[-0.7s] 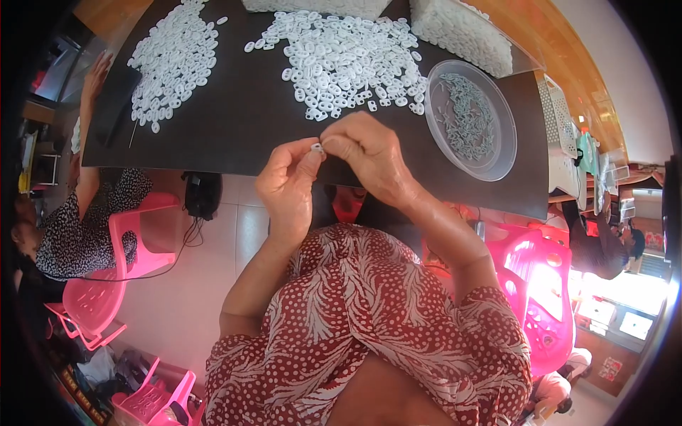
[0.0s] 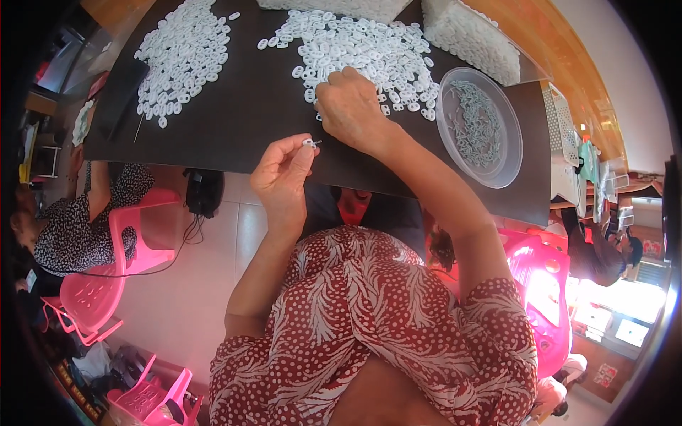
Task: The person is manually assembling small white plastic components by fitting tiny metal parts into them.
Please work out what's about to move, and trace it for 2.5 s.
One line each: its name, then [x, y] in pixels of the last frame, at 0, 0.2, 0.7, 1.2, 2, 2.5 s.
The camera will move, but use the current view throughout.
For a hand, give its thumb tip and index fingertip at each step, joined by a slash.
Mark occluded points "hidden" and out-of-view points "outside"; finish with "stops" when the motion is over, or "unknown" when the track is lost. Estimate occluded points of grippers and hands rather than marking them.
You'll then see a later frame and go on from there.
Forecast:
white plastic oval piece with metal pin: [309, 143] [309, 141] [309, 126] [323, 122] [339, 135] [338, 139]
white plastic oval piece: hidden hidden [334, 115] [343, 120] [357, 128] [350, 130]
left hand: [307, 146]/[306, 137] [306, 145]/[305, 135] [309, 128]/[310, 124] [320, 122]/[324, 119] [338, 138]/[337, 132] [337, 141]/[334, 134]
right hand: [324, 108]/[326, 102] [321, 107]/[324, 100] [340, 107]/[337, 118] [346, 128]/[332, 127] [364, 126]/[356, 122] [359, 126]/[352, 122]

